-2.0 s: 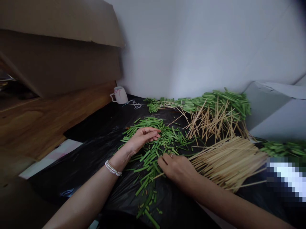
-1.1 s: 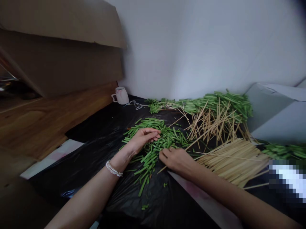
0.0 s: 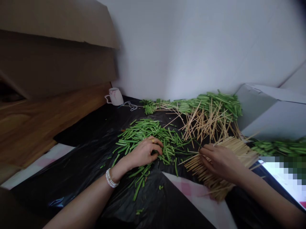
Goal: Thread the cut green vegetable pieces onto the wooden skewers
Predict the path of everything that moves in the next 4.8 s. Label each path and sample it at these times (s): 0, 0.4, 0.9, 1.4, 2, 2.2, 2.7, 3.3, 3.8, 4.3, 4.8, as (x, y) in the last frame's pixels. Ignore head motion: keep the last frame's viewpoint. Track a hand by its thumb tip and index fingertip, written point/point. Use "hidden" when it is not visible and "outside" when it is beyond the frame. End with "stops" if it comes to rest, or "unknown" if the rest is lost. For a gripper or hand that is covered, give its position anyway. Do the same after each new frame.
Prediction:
wooden skewer: (230, 148) (215, 151) (187, 153) (180, 148) (180, 147) (181, 147) (180, 147) (180, 149) (179, 152) (176, 150) (176, 152)
cut green vegetable piece: hidden hidden hidden (156, 144) (156, 135) (158, 136) (160, 139) (162, 140) (162, 141) (159, 137) (168, 146)
left hand: (157, 153)/(162, 157) (152, 143)/(160, 145) (163, 151)/(164, 144) (161, 149)/(161, 147) (157, 137)/(159, 134) (158, 137)/(159, 136) (160, 141)/(162, 140) (161, 143)/(161, 142) (162, 144)/(162, 143) (159, 140)/(157, 140) (166, 148)/(166, 148)
right hand: (201, 155)/(204, 159) (203, 152)/(200, 156) (182, 153)/(173, 148) (181, 154)/(173, 144) (185, 152)/(174, 142) (185, 152)/(174, 142) (184, 152)/(174, 142) (183, 154)/(173, 144) (181, 154)/(172, 147) stops

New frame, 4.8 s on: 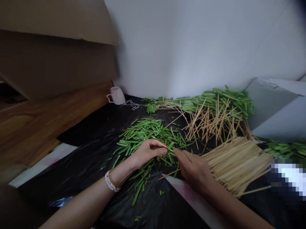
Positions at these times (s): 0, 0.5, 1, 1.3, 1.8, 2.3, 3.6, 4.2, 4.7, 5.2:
wooden skewer: (179, 154) (178, 147) (177, 146) (175, 148) (174, 149) (174, 150) (172, 153) (178, 144) stops
cut green vegetable piece: (170, 148) (173, 144) (172, 143) (169, 145) (169, 145) (168, 147) (165, 145) (171, 137) stops
cut green vegetable piece: hidden (144, 134) (152, 133) (153, 135) (154, 135) (156, 138) (161, 145) (169, 136) stops
left hand: (168, 150)/(168, 150) (144, 135)/(149, 134) (153, 134)/(153, 132) (154, 135)/(154, 133) (154, 137)/(154, 134) (157, 140)/(155, 137) (161, 143)/(159, 143) (157, 137)/(157, 139) (152, 144)/(153, 143) (154, 139)/(153, 138)
right hand: (182, 157)/(174, 150) (184, 153)/(177, 147) (185, 153)/(176, 144) (184, 155)/(174, 146) (184, 156)/(173, 147) (183, 158)/(172, 148) (176, 157)/(167, 152) (185, 153)/(175, 144) stops

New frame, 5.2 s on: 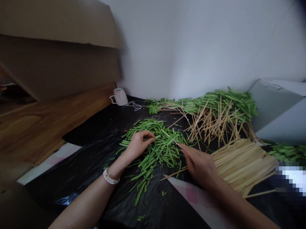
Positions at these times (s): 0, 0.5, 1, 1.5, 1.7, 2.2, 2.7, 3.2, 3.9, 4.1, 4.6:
wooden skewer: (180, 145) (175, 149) (175, 149) (175, 151) (175, 152) (173, 153) (185, 142) (184, 142) (182, 143) stops
cut green vegetable piece: (173, 139) (168, 144) (168, 144) (168, 146) (168, 146) (168, 148) (178, 134) (178, 135) (176, 137) stops
cut green vegetable piece: (171, 137) (166, 142) (166, 143) (166, 144) (166, 145) (165, 147) (176, 133) (176, 134) (174, 135) stops
cut green vegetable piece: (154, 138) (155, 134) (156, 134) (157, 135) (158, 136) (163, 145) (174, 132) (174, 132) (172, 134) stops
left hand: (156, 140)/(156, 139) (155, 136)/(156, 134) (156, 136)/(156, 134) (157, 138)/(157, 137) (158, 139)/(157, 138) (163, 145)/(162, 145) (175, 168)/(180, 160) (153, 136)/(156, 134) (148, 133)/(150, 129) (142, 137)/(139, 138) (142, 136)/(142, 134)
right hand: (186, 153)/(179, 145) (184, 157)/(175, 149) (183, 157)/(175, 149) (182, 158)/(173, 151) (182, 159)/(173, 152) (181, 159)/(171, 152) (188, 147)/(182, 141) (187, 149)/(181, 142) (186, 150)/(181, 143) stops

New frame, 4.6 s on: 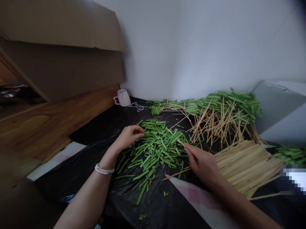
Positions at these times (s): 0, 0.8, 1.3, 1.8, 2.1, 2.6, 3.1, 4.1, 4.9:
wooden skewer: (184, 144) (177, 149) (177, 150) (176, 151) (176, 151) (176, 151) (177, 151) (179, 145) (179, 147)
cut green vegetable piece: (177, 138) (170, 145) (170, 146) (170, 146) (169, 147) (170, 146) (171, 146) (174, 141) (173, 142)
cut green vegetable piece: (175, 137) (168, 144) (168, 145) (168, 145) (168, 146) (168, 145) (169, 145) (172, 139) (171, 141)
cut green vegetable piece: (174, 135) (167, 143) (166, 144) (166, 144) (166, 144) (166, 144) (167, 144) (170, 138) (169, 139)
cut green vegetable piece: (143, 132) (157, 134) (157, 136) (157, 136) (158, 136) (159, 136) (161, 135) (168, 136) (167, 138)
left hand: (145, 136)/(145, 134) (156, 136)/(159, 134) (156, 136)/(159, 135) (157, 137)/(158, 135) (158, 138)/(159, 136) (159, 138)/(157, 139) (160, 139)/(159, 139) (151, 129)/(152, 131) (152, 134)/(152, 134)
right hand: (187, 151)/(182, 144) (186, 159)/(177, 150) (187, 160)/(176, 151) (186, 160)/(175, 151) (186, 160)/(176, 152) (186, 160)/(175, 152) (186, 159)/(176, 151) (188, 155)/(180, 147) (188, 155)/(179, 148)

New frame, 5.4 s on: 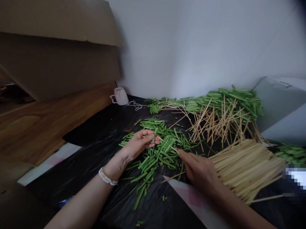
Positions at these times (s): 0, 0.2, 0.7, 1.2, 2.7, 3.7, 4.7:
cut green vegetable piece: (155, 135) (155, 135) (156, 135) (158, 138) (166, 136) (164, 138) (162, 140)
cut green vegetable piece: hidden hidden hidden hidden hidden (147, 135) (156, 134)
left hand: (155, 136)/(155, 136) (156, 136)/(155, 135) (156, 138)/(155, 136) (158, 140)/(156, 139) (150, 133)/(151, 124) (148, 136)/(150, 134) (156, 136)/(157, 134)

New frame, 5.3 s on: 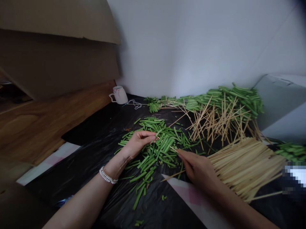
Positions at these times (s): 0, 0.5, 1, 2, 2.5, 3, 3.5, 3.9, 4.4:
wooden skewer: (176, 150) (175, 151) (175, 151) (177, 121) (223, 113) stops
cut green vegetable piece: (169, 146) (168, 146) (168, 147) (163, 108) hidden hidden hidden hidden hidden
cut green vegetable piece: (167, 144) (166, 145) (166, 146) (161, 107) hidden hidden hidden hidden hidden
cut green vegetable piece: (165, 142) (164, 143) (165, 144) (159, 106) hidden hidden hidden hidden hidden
cut green vegetable piece: (164, 141) (163, 142) (163, 142) (157, 104) hidden hidden hidden hidden hidden
cut green vegetable piece: (162, 140) (161, 140) (161, 140) (155, 103) hidden hidden hidden hidden hidden
cut green vegetable piece: (157, 134) (158, 134) (159, 137) (152, 102) hidden hidden hidden hidden hidden
wooden skewer: hidden hidden hidden hidden hidden hidden hidden (215, 153) (202, 153)
left hand: (156, 137)/(157, 135) (157, 138)/(156, 137) (158, 141)/(157, 139) (144, 125)/(148, 122) (152, 131)/(155, 130) (154, 133)/(157, 132) (155, 134)/(158, 132) (154, 133)/(157, 132) (157, 137)/(159, 136)
right hand: (183, 158)/(175, 151) (184, 159)/(174, 152) (184, 159)/(174, 153) (199, 142)/(193, 143) (226, 123)/(220, 125) (235, 124)/(244, 117) (199, 151)/(199, 155) (200, 158)/(202, 165) (193, 152)/(194, 158)

